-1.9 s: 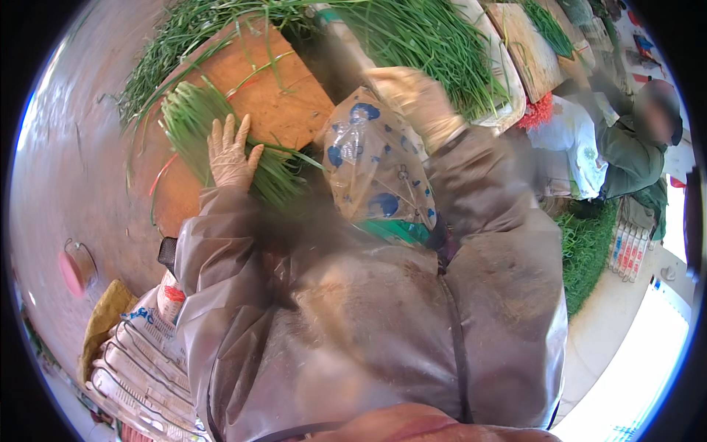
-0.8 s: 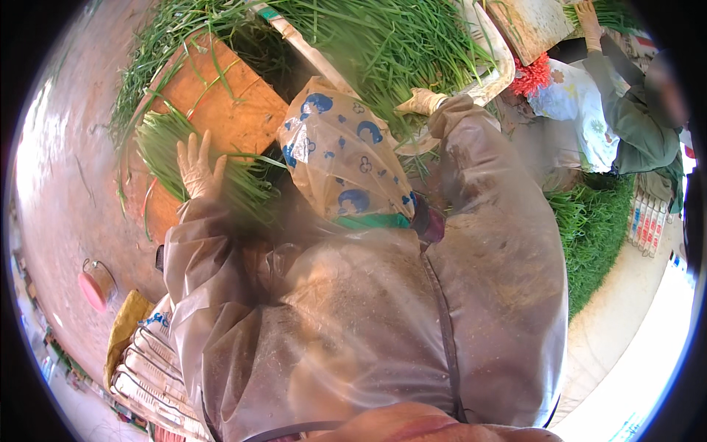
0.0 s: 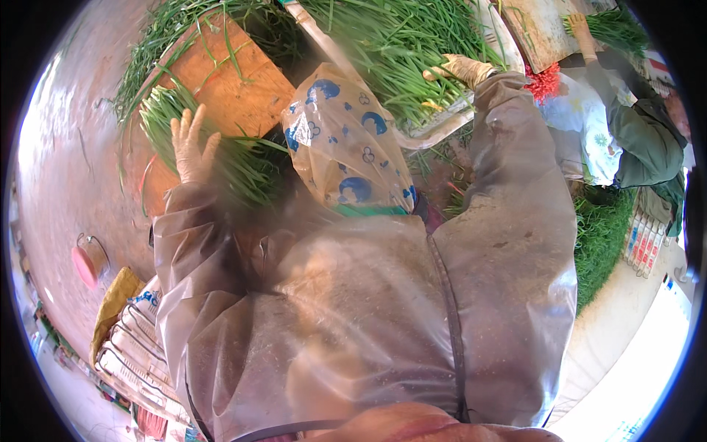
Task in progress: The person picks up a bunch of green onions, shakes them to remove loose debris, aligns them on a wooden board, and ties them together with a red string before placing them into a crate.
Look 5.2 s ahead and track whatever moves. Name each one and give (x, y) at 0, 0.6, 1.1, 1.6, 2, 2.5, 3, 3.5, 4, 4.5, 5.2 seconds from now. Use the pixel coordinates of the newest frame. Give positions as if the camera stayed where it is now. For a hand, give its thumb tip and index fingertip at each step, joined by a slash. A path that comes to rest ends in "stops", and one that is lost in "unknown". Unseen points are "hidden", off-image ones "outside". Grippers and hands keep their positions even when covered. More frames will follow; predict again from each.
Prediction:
bunch of green onions: hidden (415, 68) (427, 72) (409, 69) (501, 50) (488, 67) (288, 177) (291, 107) (271, 57) (221, 151) (205, 196)
left hand: (217, 132)/(203, 106) (410, 127)/(412, 116) (411, 117)/(416, 111) (409, 109)/(420, 99) (412, 101)/(428, 88) unknown
right hand: (426, 73)/(419, 77) (422, 73)/(421, 69) (418, 77)/(423, 63) (424, 86)/(424, 73) (569, 89)/(560, 78) (592, 166)/(545, 65) (264, 47)/(215, 1) (283, 121)/(271, 56) (227, 84)/(254, 64) (225, 117)/(220, 115) (187, 39)/(185, 31)

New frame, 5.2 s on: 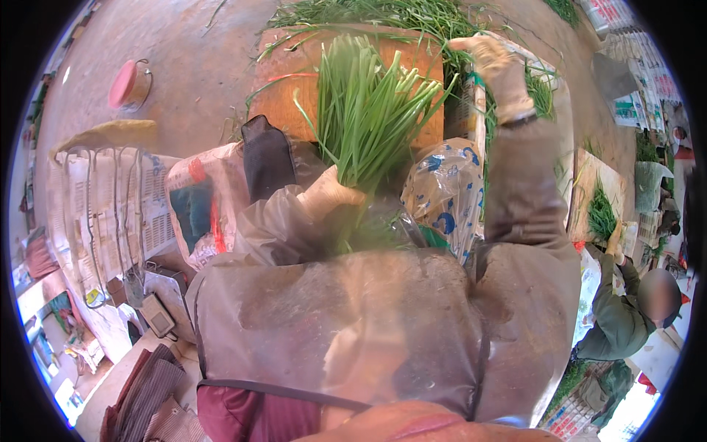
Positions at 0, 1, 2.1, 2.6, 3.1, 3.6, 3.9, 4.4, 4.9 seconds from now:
bunch of green onions: (367, 138) (388, 142) (390, 143) (380, 141) (353, 138) (360, 140) (358, 140) (392, 143) (398, 151)
left hand: (367, 200)/(373, 180) (374, 207)/(383, 176) (370, 203)/(369, 161) (372, 203)/(376, 162) (340, 206)/(359, 190) (353, 209)/(362, 190) (360, 206)/(367, 183) (374, 190)/(358, 138) (376, 207)/(366, 145)
right hand: (457, 54)/(454, 46) (450, 33)/(454, 23) (445, 12)/(460, 18) (448, 33)/(452, 24) (489, 92)/(479, 84) (464, 21)/(466, 20) (494, 11)/(498, 0) (435, 58)/(430, 49) outside

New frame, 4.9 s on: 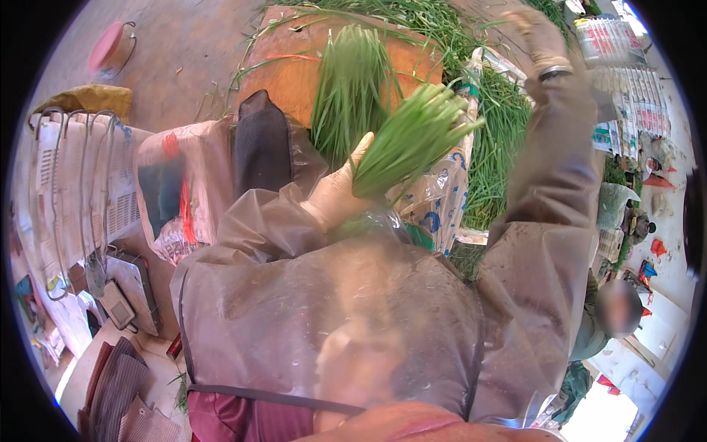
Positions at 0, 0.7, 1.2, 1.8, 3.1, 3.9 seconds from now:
bunch of green onions: (400, 149) (441, 133) (403, 123) (374, 165) (357, 67) (356, 147)
left hand: (371, 202)/(367, 139) (423, 216)/(410, 145) (394, 111)/(410, 89) (405, 147)/(424, 134) (440, 252)/(456, 249) (381, 110)/(386, 91)
right hand: (506, 24)/(507, 21) (444, 150)/(445, 134) (412, 194)/(465, 145) (364, 113)/(356, 99) (494, 159)/(489, 146) (359, 196)/(362, 124)

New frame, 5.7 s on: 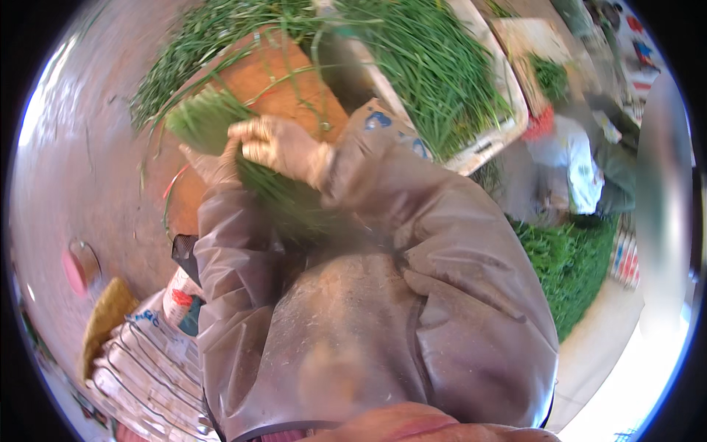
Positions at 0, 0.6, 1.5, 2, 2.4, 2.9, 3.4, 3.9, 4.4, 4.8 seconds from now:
bunch of green onions: hidden hidden (438, 120) (453, 117) (517, 141) (444, 223) (351, 203) (405, 116) (362, 182) (309, 219)
left hand: (235, 137)/(183, 140) (227, 145)/(180, 153) (226, 153)/(186, 155) (198, 157)/(156, 166) (250, 178)/(221, 154) (479, 251)/(508, 146) (363, 218)/(378, 186) (342, 100)/(370, 78) (351, 145)/(371, 143) (337, 270)/(338, 241)
right hand: (249, 143)/(238, 129) (406, 154)/(419, 146) (416, 144)/(413, 151) (467, 145)/(466, 149) (536, 191)/(529, 180) (513, 244)/(478, 199) (445, 118)/(443, 62) (384, 128)/(362, 80) (387, 188)/(376, 160) (305, 59)/(289, 66)

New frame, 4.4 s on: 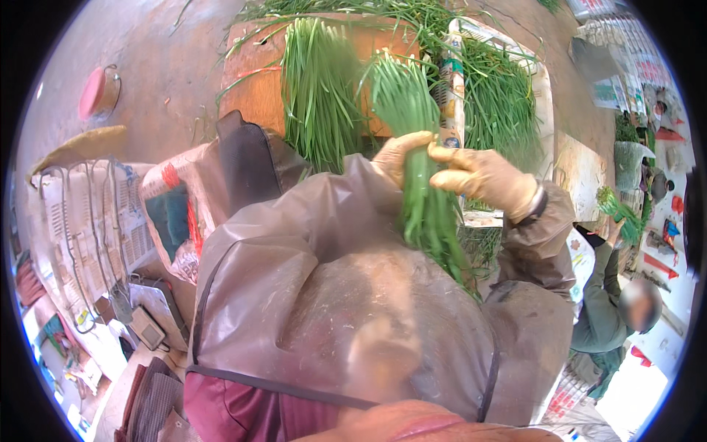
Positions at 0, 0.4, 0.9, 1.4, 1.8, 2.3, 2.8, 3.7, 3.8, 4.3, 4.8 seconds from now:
bunch of green onions: (420, 160) (368, 157) (359, 157) (366, 144) (369, 139) (366, 139) (367, 141) (349, 145) (324, 142) (324, 150) (298, 151)
left hand: (426, 131)/(440, 140) (363, 212)/(373, 194) (360, 209)/(369, 190) (364, 202)/(363, 164) (359, 199)/(328, 135) (353, 199)/(318, 132) (347, 195)/(327, 129) (337, 207)/(348, 163) (306, 203)/(332, 184) (309, 205)/(334, 186) (269, 202)/(318, 156)
right hand: (444, 168)/(441, 150) (436, 54)/(420, 51) (390, 80)/(397, 36) (421, 32)/(426, 21) (450, 20)/(462, 15) (446, 29)/(445, 19) (385, 101)/(385, 93) (437, 42)/(444, 44) (435, 54)/(442, 49) (392, 67)/(391, 71) (373, 73)/(364, 60)

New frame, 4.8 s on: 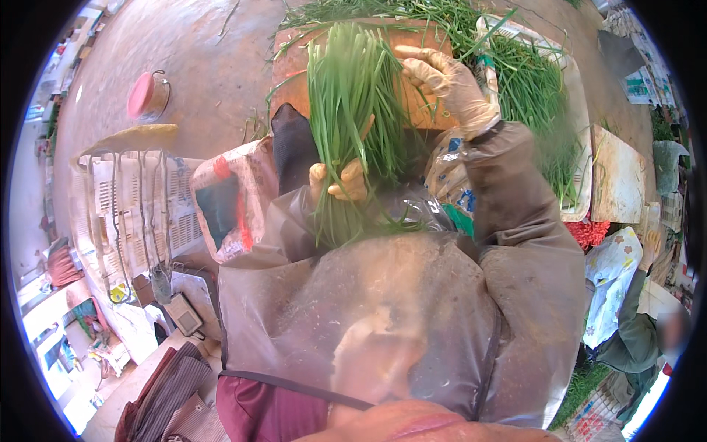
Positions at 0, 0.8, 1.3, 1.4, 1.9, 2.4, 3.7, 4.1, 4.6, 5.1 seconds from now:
bunch of green onions: (348, 127) (358, 127) (476, 101) (465, 118) (420, 164) (352, 123) (362, 152) (355, 161) (372, 182) (390, 127)
left hand: (319, 170)/(366, 135) (361, 168)/(382, 151) (329, 110)/(323, 78) (344, 93)/(347, 71) (395, 99)/(426, 83) (254, 86)/(253, 70) (269, 187)/(241, 168) (274, 196)/(250, 177) (327, 177)/(312, 150) (455, 209)/(453, 209)
right hand: (411, 62)/(403, 53) (477, 40)/(475, 26) (471, 106)/(456, 91) (454, 126)/(449, 102) (399, 80)/(384, 46) (501, 54)/(492, 35) (435, 150)/(430, 131) (423, 139)/(413, 147) (526, 90)/(531, 81) (518, 120)/(516, 113)

